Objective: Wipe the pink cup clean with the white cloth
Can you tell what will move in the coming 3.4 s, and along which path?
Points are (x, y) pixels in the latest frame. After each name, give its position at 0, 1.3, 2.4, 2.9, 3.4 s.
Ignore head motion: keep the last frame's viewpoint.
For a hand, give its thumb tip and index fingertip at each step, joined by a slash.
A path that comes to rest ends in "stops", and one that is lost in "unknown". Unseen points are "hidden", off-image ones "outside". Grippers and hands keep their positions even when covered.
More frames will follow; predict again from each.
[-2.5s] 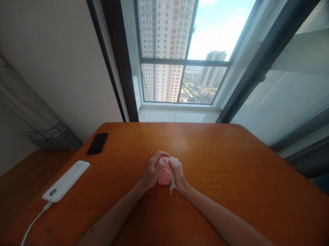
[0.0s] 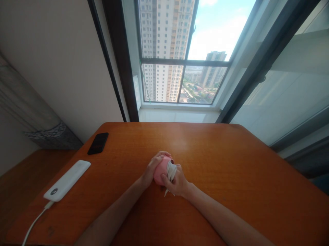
pink faceted cup: (162, 171) (163, 171) (174, 165) (175, 167) (173, 168)
left hand: (163, 156)/(169, 158) (160, 155)/(168, 156) (164, 175)/(175, 159) (170, 178)/(177, 165) (171, 181)/(175, 163)
right hand: (161, 175)/(169, 182) (163, 168)/(168, 174) unknown

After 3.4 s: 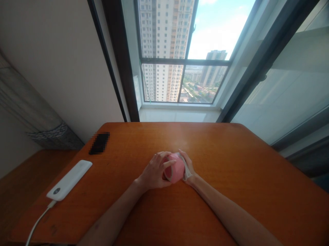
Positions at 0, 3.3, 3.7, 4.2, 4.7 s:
left hand: (172, 180)/(175, 162) (175, 183)/(171, 154) (173, 188)/(173, 156) (174, 187)/(171, 154) (176, 181)/(169, 152)

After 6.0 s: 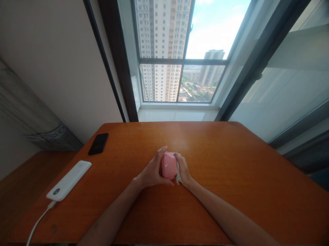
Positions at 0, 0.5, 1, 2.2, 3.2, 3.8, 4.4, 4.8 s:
pink faceted cup: (170, 166) (168, 166) (167, 166) (163, 159) stops
white cloth: (178, 174) (177, 174) (175, 173) (182, 148) (173, 154) (170, 158) (169, 158) (172, 155)
left hand: (173, 184)/(168, 151) (172, 181)/(166, 151) (171, 180)/(167, 152) (161, 161)/(168, 158) (170, 166)/(164, 147) (166, 168)/(164, 153) stops
right hand: (177, 152)/(171, 158) (175, 154)/(171, 164) (174, 155)/(170, 165) (192, 145)/(181, 146) (171, 157)/(171, 144) (167, 163)/(163, 150) (167, 163)/(162, 151) (170, 160)/(164, 149)

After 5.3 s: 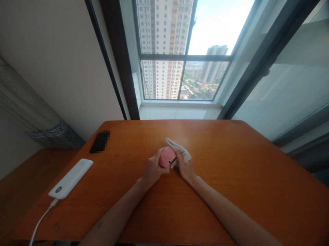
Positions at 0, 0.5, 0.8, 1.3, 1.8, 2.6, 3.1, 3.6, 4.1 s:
pink faceted cup: (167, 157) (167, 158) (165, 159) (168, 158) (169, 157) (169, 157) (166, 163) (164, 165) (170, 158)
white cloth: (179, 152) (178, 153) (174, 154) (179, 154) (180, 149) (181, 149) (171, 160) (168, 159) (182, 151)
left hand: (167, 165)/(167, 151) (168, 165)/(167, 151) (168, 165)/(166, 153) (172, 167)/(169, 150) (169, 166)/(167, 154) (169, 166)/(167, 155) (169, 168)/(167, 160) (168, 167)/(167, 162) (173, 167)/(169, 151)
right hand: (176, 155)/(170, 144) (175, 156)/(170, 144) (171, 158)/(166, 147) (175, 155)/(171, 145) (180, 149)/(171, 142) (180, 150)/(173, 142) (169, 163)/(163, 152) (166, 166)/(161, 155) (179, 151)/(173, 144)

